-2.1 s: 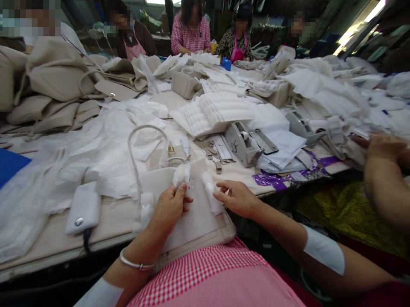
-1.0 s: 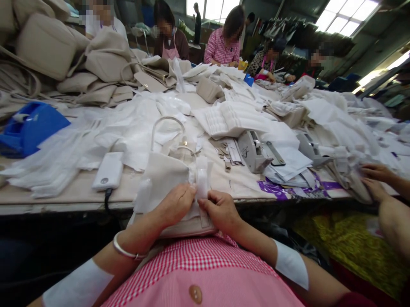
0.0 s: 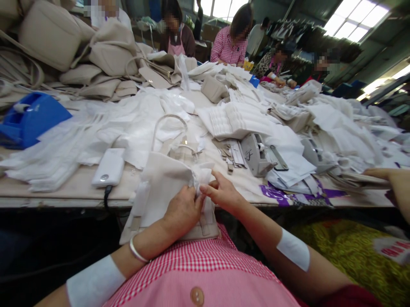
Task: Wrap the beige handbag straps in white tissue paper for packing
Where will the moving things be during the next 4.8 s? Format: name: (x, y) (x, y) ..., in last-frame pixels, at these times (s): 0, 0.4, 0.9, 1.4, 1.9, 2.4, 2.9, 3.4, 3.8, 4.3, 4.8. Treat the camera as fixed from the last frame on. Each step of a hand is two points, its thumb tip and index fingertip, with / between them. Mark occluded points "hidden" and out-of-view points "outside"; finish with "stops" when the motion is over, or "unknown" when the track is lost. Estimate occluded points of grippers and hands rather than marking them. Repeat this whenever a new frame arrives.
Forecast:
beige handbag with white tissue wrapping: (172, 200) (169, 201) (170, 200) (174, 199) (174, 198) (178, 197) (183, 198) stops
short beige strap strip: hidden hidden hidden hidden (231, 154) (225, 169) (221, 166) (220, 166) (220, 164) (217, 170) (224, 185)

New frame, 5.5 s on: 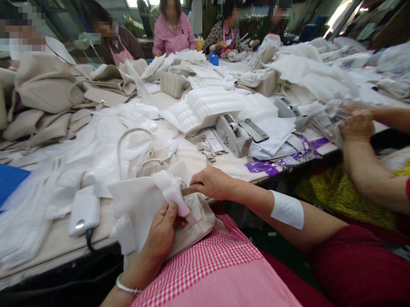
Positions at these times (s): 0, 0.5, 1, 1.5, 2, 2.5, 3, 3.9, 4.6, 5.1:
beige handbag with white tissue wrapping: (159, 217) (147, 224) (146, 225) (146, 224) (145, 224) (146, 221) (146, 225) (144, 227) stops
short beige strap strip: (191, 190) (196, 214) (198, 223) (198, 220) (193, 218) (195, 208) (168, 211) hidden hidden hidden
left hand: (175, 203)/(183, 206) (180, 202)/(185, 203) (184, 205)/(185, 212) (174, 206)/(178, 203) (184, 202)/(186, 208) (184, 202)/(185, 211) (183, 208)/(187, 211) (182, 205)/(187, 215) (180, 206)/(185, 212) (178, 208)/(183, 220)
right hand: (192, 187)/(191, 190) (179, 205)/(174, 203) (173, 202)/(177, 202) (174, 197)/(176, 199) (173, 199)/(174, 199) (199, 222)/(184, 209) (174, 212)/(175, 215) (168, 207)/(165, 211) (166, 209)/(167, 206) (172, 207)/(168, 206)

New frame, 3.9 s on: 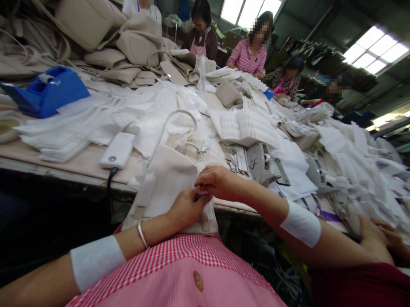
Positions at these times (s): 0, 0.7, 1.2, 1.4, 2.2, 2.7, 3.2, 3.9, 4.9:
right hand: (202, 189)/(197, 191) (197, 190)/(197, 188) (203, 191)/(198, 189) (203, 195)/(203, 194) (200, 198)/(200, 196) (203, 189)/(192, 181) (198, 194)/(199, 192) (200, 191)/(200, 192) (196, 194)/(197, 195)

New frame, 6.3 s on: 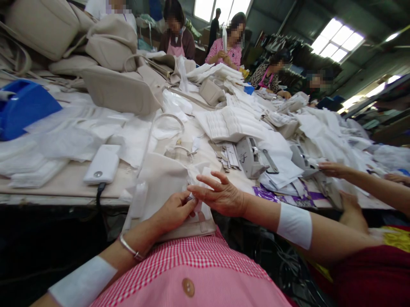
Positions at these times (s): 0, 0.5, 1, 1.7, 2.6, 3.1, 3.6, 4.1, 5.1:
beige handbag with white tissue wrapping: (168, 199) (168, 197) (168, 196) (173, 197) hidden hidden (173, 181) (170, 195) (167, 197)
piece of clear tape: hidden hidden hidden hidden hidden (271, 159) (266, 173) (245, 180) (198, 195)
right hand: (203, 200)/(193, 195) (208, 200)/(203, 199) (199, 195)/(202, 203) (199, 193)/(205, 204) unknown

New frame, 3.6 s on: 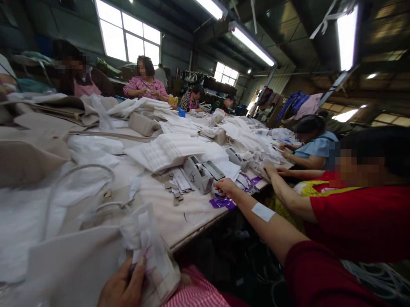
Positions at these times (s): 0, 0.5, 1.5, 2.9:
beige handbag with white tissue wrapping: (99, 266) (96, 294) (92, 300) (98, 296)
piece of clear tape: (215, 185) (194, 206) (142, 261) hidden
left hand: (145, 258)/(148, 259) (143, 260)/(147, 269) stops
right hand: (213, 184)/(213, 185) (193, 207)/(196, 213) (142, 257)/(151, 266) (166, 245)/(162, 248)

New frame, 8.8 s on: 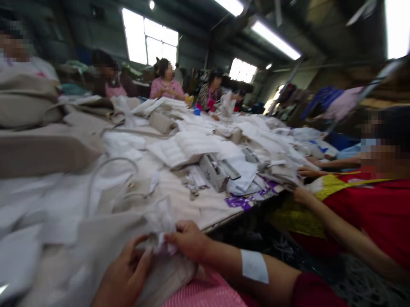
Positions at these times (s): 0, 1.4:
beige handbag with white tissue wrapping: (131, 260) (143, 216)
right hand: (164, 240)/(170, 246) (161, 239)/(163, 230)

